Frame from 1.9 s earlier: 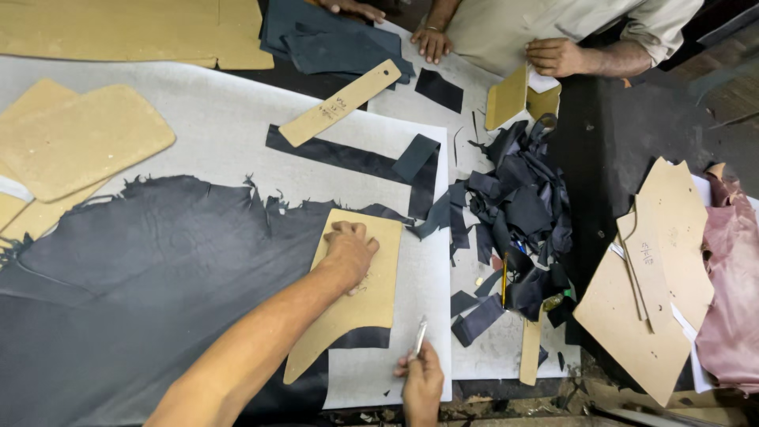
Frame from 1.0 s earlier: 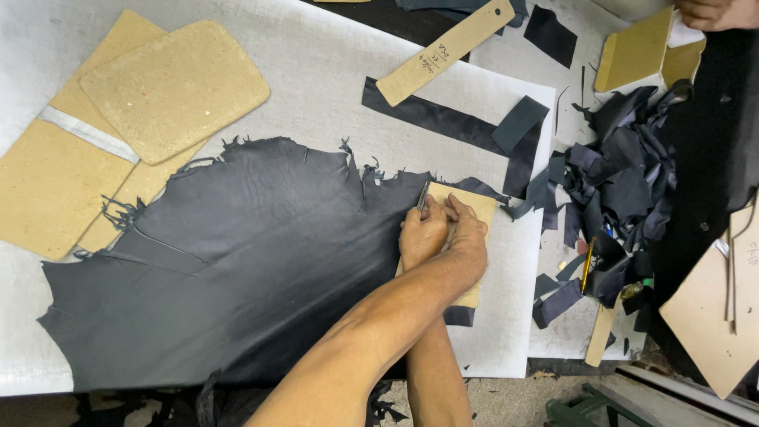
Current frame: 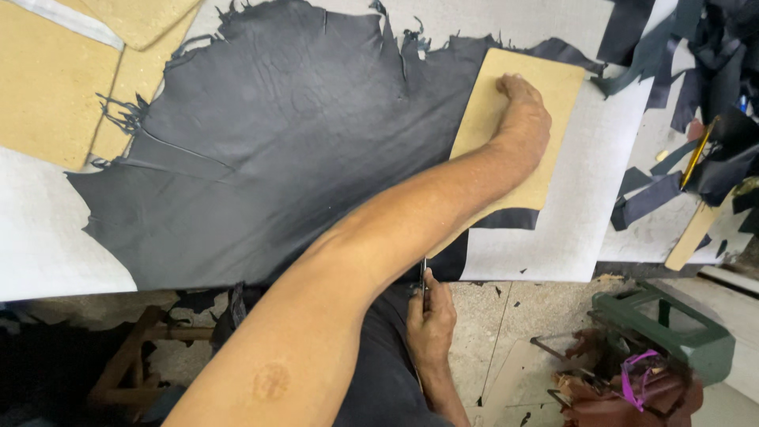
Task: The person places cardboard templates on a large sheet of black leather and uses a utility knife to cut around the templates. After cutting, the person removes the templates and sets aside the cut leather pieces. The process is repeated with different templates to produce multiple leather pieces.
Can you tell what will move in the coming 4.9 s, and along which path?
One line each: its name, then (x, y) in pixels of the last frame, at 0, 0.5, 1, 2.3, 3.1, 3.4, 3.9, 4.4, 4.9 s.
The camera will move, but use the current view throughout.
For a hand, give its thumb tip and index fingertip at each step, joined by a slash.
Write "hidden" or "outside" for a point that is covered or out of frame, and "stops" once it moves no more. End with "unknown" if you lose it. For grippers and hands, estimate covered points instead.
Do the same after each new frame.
silver utility knife: (425, 282) (426, 275) (451, 268) (581, 222) (536, 232) (534, 232) (537, 233) (530, 231) (500, 160)
curved pointed cardboard template: (510, 148) (501, 135) (506, 135) (485, 133) (457, 155) (455, 162) (485, 144) outside outside
cut leather panel with blue-grey back: hidden hidden hidden hidden hidden hidden (466, 199) outside outside
left hand: (508, 147)/(525, 107) (465, 212)/(484, 180) (450, 222)/(482, 181) (453, 203)/(474, 179) (510, 113)/(516, 44) (509, 115)/(491, 66) (571, 95)/(598, 52) outside (242, 173)/(216, 155)
right hand: (420, 294)/(429, 271) (428, 289)/(431, 268) (471, 280)/(453, 255) (573, 234)/(555, 207) (502, 219)/(511, 205) (499, 221)/(507, 213) (500, 225)/(506, 220) (498, 212)/(501, 208) (504, 173)/(509, 165)

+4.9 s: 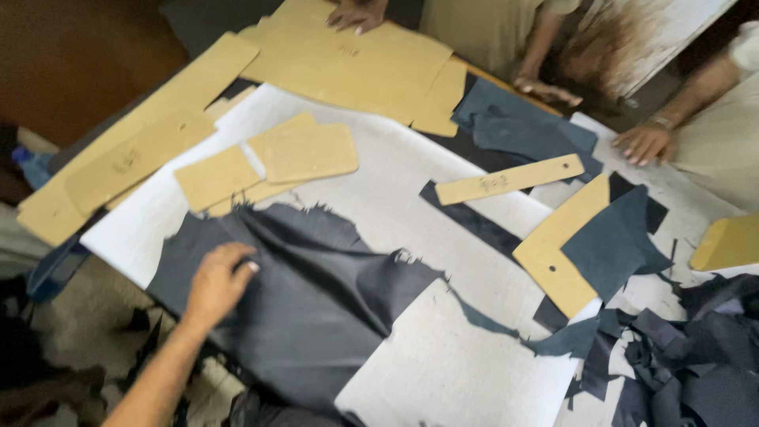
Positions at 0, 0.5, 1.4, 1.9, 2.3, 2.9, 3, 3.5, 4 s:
silver utility knife: (421, 352) (421, 262) outside outside outside outside outside outside outside
large black leather sheet: (296, 302) (279, 310) (347, 235) (394, 278) (397, 279) (390, 287) (387, 284) (383, 289) (371, 275)
left hand: (259, 267)/(256, 250) (208, 255)/(180, 238) (353, 117)/(343, 73) (256, 313)/(263, 288) (265, 306)/(250, 305) (351, 321)/(343, 271) (383, 342)/(377, 287) outside/(460, 414) (334, 263)/(340, 220)
right hand: (443, 392)/(449, 387) (413, 277)/(436, 258) outside outside outside outside outside outside (356, 314)/(382, 284)

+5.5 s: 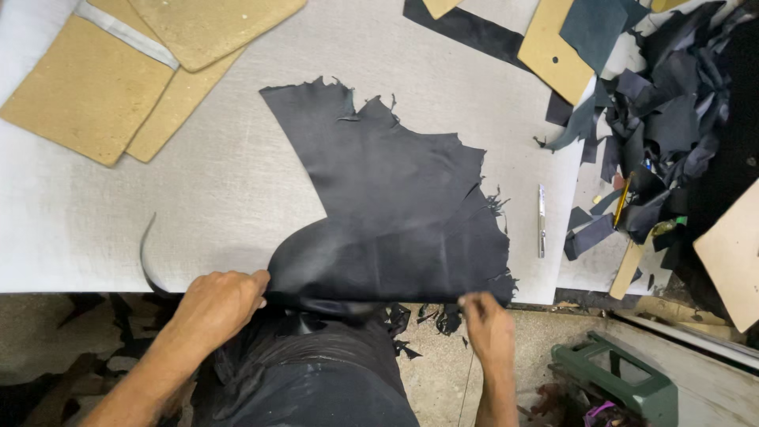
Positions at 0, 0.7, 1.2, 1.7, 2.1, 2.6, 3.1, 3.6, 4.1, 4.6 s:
curved pointed cardboard template: (551, 38) (551, 38) (551, 38) (545, 16) (549, 10) (559, 14) (392, 198) (367, 190) (370, 176) (365, 169)
cut leather panel with blue-grey back: (596, 26) (596, 26) (596, 26) (596, 26) (596, 26) (613, 6) (589, 32) stops
left hand: (271, 295)/(261, 286) (456, 203)/(460, 162) (464, 216)/(463, 163) (454, 217)/(452, 165) (318, 181)/(282, 135) (310, 176)/(285, 137) (293, 175)/(277, 141) (336, 196)/(315, 148) (293, 172)/(279, 142) (371, 213)/(359, 174)
right hand: (465, 303)/(468, 304) (478, 224)/(487, 232) (514, 163)/(522, 161) (536, 70)/(552, 77) (541, 37)/(584, 47) (582, 38)/(573, 31) (448, 230)/(438, 226) (420, 222)/(422, 214) (362, 264)/(354, 254) (414, 212)/(429, 186)

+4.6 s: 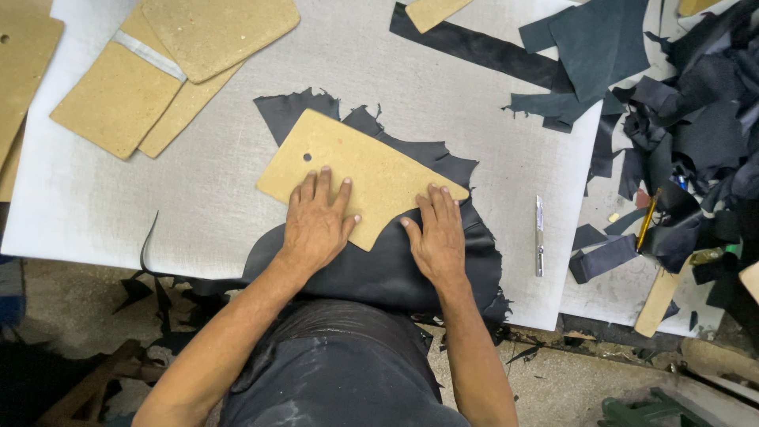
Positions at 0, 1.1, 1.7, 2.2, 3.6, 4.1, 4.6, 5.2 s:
curved pointed cardboard template: (350, 176) (368, 194) (350, 200) stops
large black leather sheet: (379, 243) (379, 243) (379, 243) (379, 243) (399, 249) (379, 217) stops
left hand: (358, 220)/(347, 181) (351, 243)/(355, 232) (339, 242)/(330, 254) (339, 243)/(326, 250) (409, 256)/(407, 202) (282, 155)/(283, 126) (286, 155)/(283, 124) (289, 163)/(282, 131)
right hand: (404, 222)/(421, 196) (453, 249)/(462, 229) (414, 240)/(424, 219) (449, 227)/(459, 212) (477, 237)/(491, 233) (417, 257)/(420, 240) stops

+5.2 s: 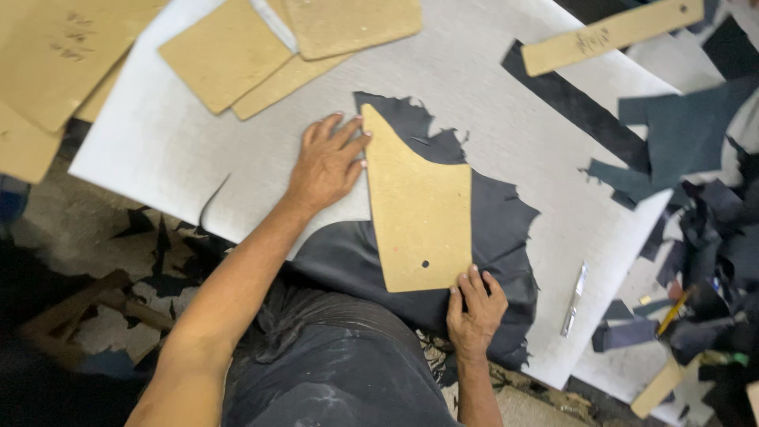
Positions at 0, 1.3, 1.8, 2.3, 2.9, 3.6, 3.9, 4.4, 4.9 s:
silver utility knife: (573, 301) (385, 97) (402, 96) (406, 147) (476, 150) (478, 172) (428, 119) (374, 78) (363, 82)
ragged black leather offcut: hidden hidden hidden (416, 141) (416, 141) (416, 141) (416, 132) (424, 123) (410, 120)
left hand: (366, 163)/(370, 132) (408, 194)/(381, 129) (408, 194)/(380, 129) (412, 210)/(377, 133) (408, 207)/(380, 136) (412, 208)/(423, 165) (413, 211)/(410, 167) (407, 219)/(414, 170) (409, 216)/(418, 174)
right hand: (455, 288)/(463, 274) (417, 103)/(388, 94) (433, 109)/(411, 93) (424, 175)/(414, 151) (501, 165)/(473, 152) (479, 182)/(482, 164) (414, 139)/(440, 101) (386, 106)/(387, 89) (377, 97)/(370, 80)

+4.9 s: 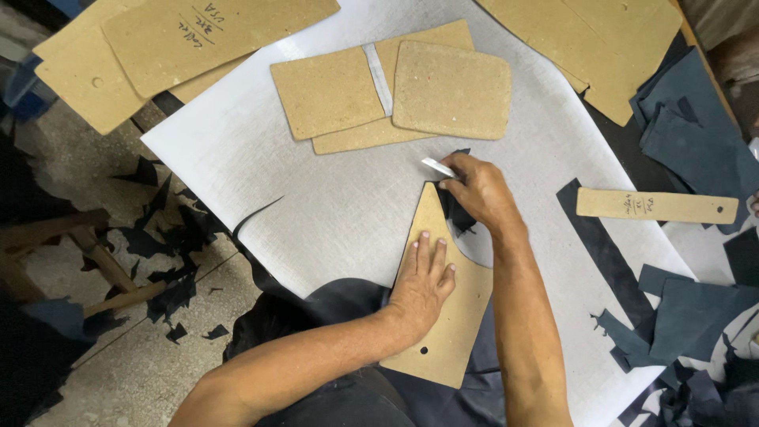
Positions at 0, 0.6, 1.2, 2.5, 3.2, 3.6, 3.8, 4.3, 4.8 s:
silver utility knife: (439, 167) (465, 125) (509, 252) (498, 306) (447, 410) (454, 425) (446, 358) (426, 197) (379, 384)
ragged black leather offcut: (458, 206) (454, 163) (365, 60) (365, 60) (365, 60) (365, 60) (365, 60) (365, 60) hidden
left hand: (428, 299)/(450, 263) (435, 311)/(435, 223) (416, 267)/(423, 214) (440, 364)/(473, 295) (439, 365)/(476, 297) (449, 307)/(469, 288) (458, 303)/(482, 273) (438, 282)/(458, 264) (427, 302)/(468, 278)
right hand: (443, 182)/(443, 165) (462, 135)/(472, 131) (495, 248)/(503, 242) (492, 316)/(506, 302) (443, 421)/(453, 406) (447, 426)/(458, 413) (402, 335)/(414, 320) (421, 208)/(430, 195) (376, 378)/(381, 370)

